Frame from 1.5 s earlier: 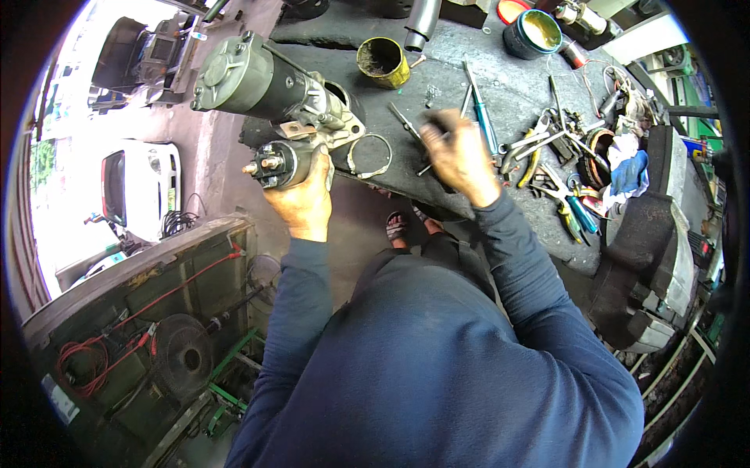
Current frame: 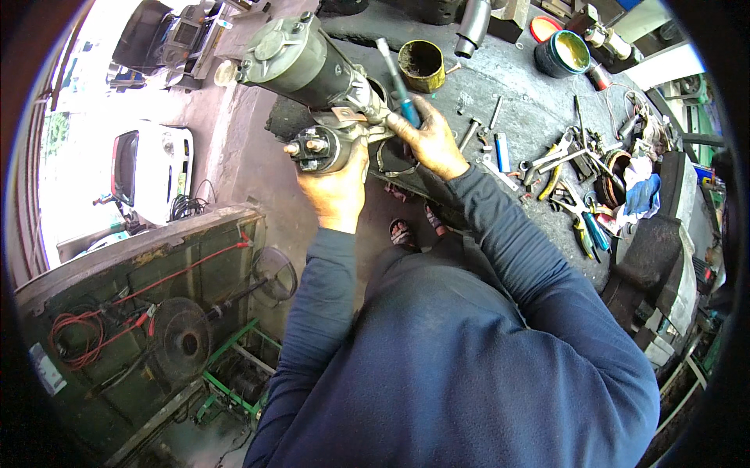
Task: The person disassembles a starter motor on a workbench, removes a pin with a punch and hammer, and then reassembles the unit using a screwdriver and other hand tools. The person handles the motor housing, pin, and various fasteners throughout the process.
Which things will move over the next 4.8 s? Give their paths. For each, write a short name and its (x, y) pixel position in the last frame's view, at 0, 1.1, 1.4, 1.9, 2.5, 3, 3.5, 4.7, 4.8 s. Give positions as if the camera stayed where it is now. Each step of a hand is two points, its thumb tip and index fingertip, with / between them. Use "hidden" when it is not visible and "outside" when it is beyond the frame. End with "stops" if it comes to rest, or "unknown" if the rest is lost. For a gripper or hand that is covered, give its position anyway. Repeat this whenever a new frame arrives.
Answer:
starter motor: (322, 94) (330, 78) (323, 84) (296, 95) (335, 89) hidden hidden (312, 86) (312, 85)
blue-handled flat screwdriver: (402, 91) (393, 112) (406, 154) (370, 208) (435, 294) (375, 254) (362, 227) (367, 158) (364, 157)
short silver bolt: hidden hidden hidden hidden (389, 244) (389, 244) hidden (339, 144) (336, 145)
left hand: (358, 141)/(337, 131) (333, 140)/(321, 121) (325, 146)/(311, 123) (296, 149)/(281, 129) (285, 115)/(303, 95) (351, 237)/(358, 231) (355, 261)/(358, 257) (313, 135)/(299, 114) (310, 137)/(295, 114)
right hand: (385, 121)/(399, 101) (371, 126)/(395, 114) (383, 186)/(398, 162) (372, 218)/(376, 207) (422, 299)/(426, 299) (376, 263)/(377, 261) (361, 234)/(364, 235) (342, 162)/(344, 159) (341, 163)/(342, 161)

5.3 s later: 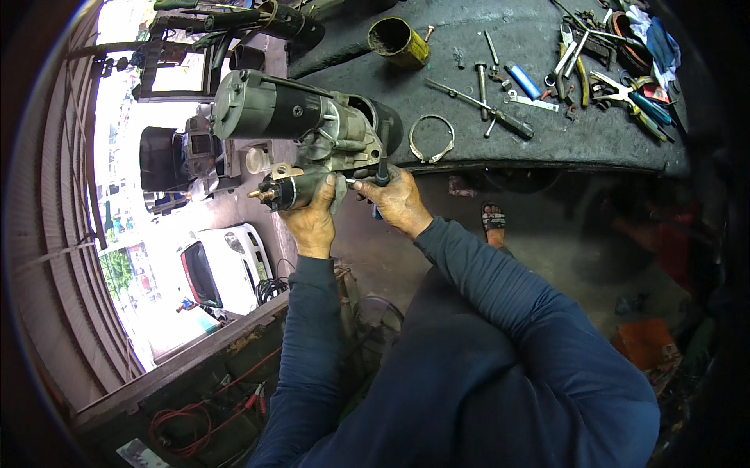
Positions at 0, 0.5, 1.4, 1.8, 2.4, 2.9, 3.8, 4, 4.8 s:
blue-handled flat screwdriver: (382, 171) (380, 188) (377, 174) (384, 176) (370, 184) (372, 183) (375, 202) (375, 202) (370, 196)
left hand: (333, 176)/(302, 166) (331, 178)/(303, 168) (330, 178)/(309, 170) (330, 181)/(309, 170) (334, 182)/(308, 172) (334, 183)/(313, 178) (344, 176)/(327, 176) (341, 173)/(324, 172) (337, 178)/(314, 176)

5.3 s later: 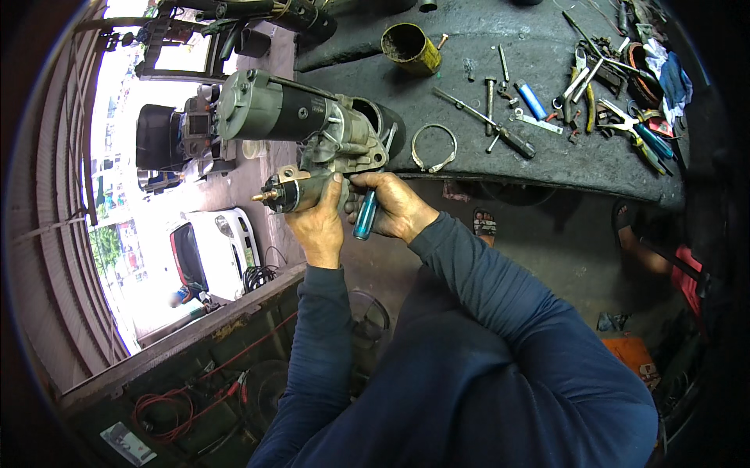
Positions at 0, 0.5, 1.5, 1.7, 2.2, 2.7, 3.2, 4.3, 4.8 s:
blue-handled flat screwdriver: (371, 199) (372, 196) (377, 185) (388, 174) (385, 182) (381, 182) (375, 187) (377, 187) (373, 199)
left hand: (339, 178)/(313, 175) (338, 178)/(314, 175) (344, 176)/(327, 170) (348, 174)/(331, 168) (351, 175)/(337, 169) (343, 173)/(321, 166) stops

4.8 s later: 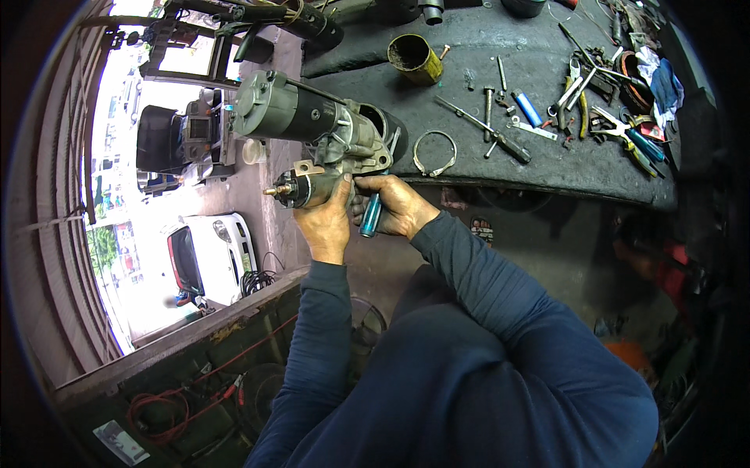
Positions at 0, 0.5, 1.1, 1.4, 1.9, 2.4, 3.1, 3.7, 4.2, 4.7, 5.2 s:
starter motor: (313, 126) (313, 131) (312, 129) (319, 126) (318, 141) (309, 154) stops
blue-handled flat screwdriver: (375, 201) (373, 198) (369, 195) (379, 193) (382, 197) (509, 154) (540, 42) stops
left hand: (347, 177)/(329, 171) (340, 179)/(320, 170) (339, 173)/(322, 165) (350, 176)/(323, 165) (349, 191)/(333, 186) (341, 196)/(323, 189) (341, 197)/(327, 190) (337, 193)/(322, 187) (337, 204)/(331, 189) (338, 203)/(326, 192) (333, 198)/(324, 193)
right hand: (355, 177)/(348, 183) (354, 179)/(350, 183) (349, 174)/(347, 179) (358, 174)/(354, 181) (359, 184)/(346, 188) (496, 154)/(490, 153) (471, 94)/(478, 80) (508, 103)/(501, 92) (524, 95)/(523, 86) (497, 109)/(504, 99) (577, 100)/(573, 98)

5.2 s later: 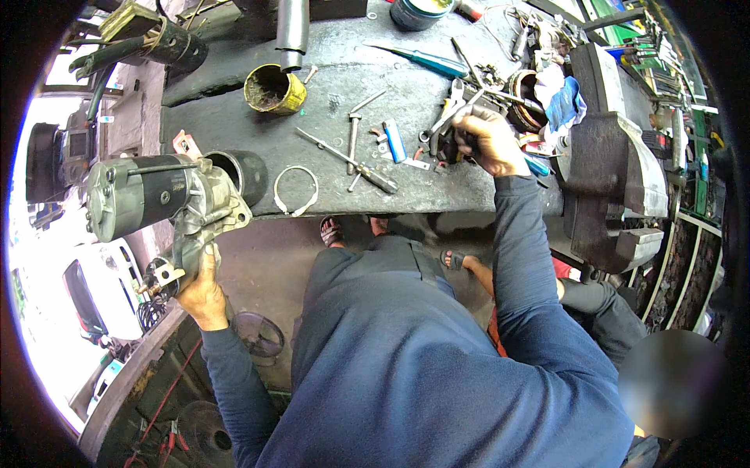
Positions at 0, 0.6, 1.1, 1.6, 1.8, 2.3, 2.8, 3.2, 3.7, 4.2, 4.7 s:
left hand: (203, 251)/(194, 245) (204, 246)/(191, 239) (204, 246)/(194, 239) (206, 251)/(197, 245) (204, 251)/(196, 247) (200, 249)/(193, 247) (201, 250)/(196, 247) (204, 250)/(198, 245) (211, 252)/(193, 244) (240, 248)/(220, 243) (250, 241)/(210, 228)
right hand: (456, 123)/(451, 121) (424, 152)/(423, 145) (374, 140)/(383, 136) (396, 129)/(394, 127) (425, 160)/(416, 156) (392, 169)/(388, 158) (431, 171)/(442, 148) (432, 165)/(442, 158) (378, 134)/(362, 132) (224, 126)/(224, 119) (201, 161)/(191, 164)

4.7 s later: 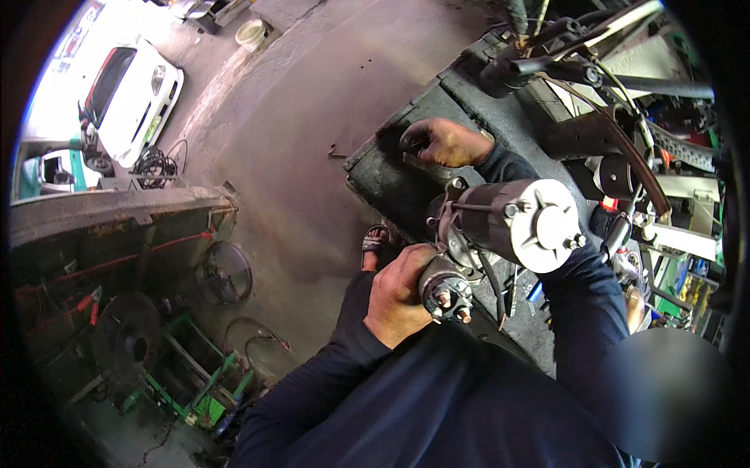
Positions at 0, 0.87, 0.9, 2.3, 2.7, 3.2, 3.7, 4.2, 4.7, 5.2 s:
starter motor: (486, 234) (485, 237) (487, 237) (470, 208) (473, 214) (478, 225) stops
small red and white cardboard box: hidden (426, 155) (427, 158) (511, 197) (495, 247) (466, 305) (435, 321) (494, 328) (510, 305) (520, 297)
left hand: (453, 289)/(438, 253) (450, 294)/(436, 258) (450, 294)/(436, 258) (423, 255)/(413, 247) (422, 250)/(414, 230) (372, 256)/(365, 221) (444, 279)/(446, 292) (503, 280)/(495, 296) (520, 268)/(515, 286) (508, 257)/(510, 267)
right hand: (419, 158)/(403, 145) (434, 144)/(432, 131) (435, 147)/(434, 134) (512, 215)/(521, 208) (498, 257)/(506, 251) (465, 321)/(473, 318) (430, 345)/(437, 336) (504, 334)/(509, 321) (540, 315)/(536, 307) (497, 320)/(516, 309)

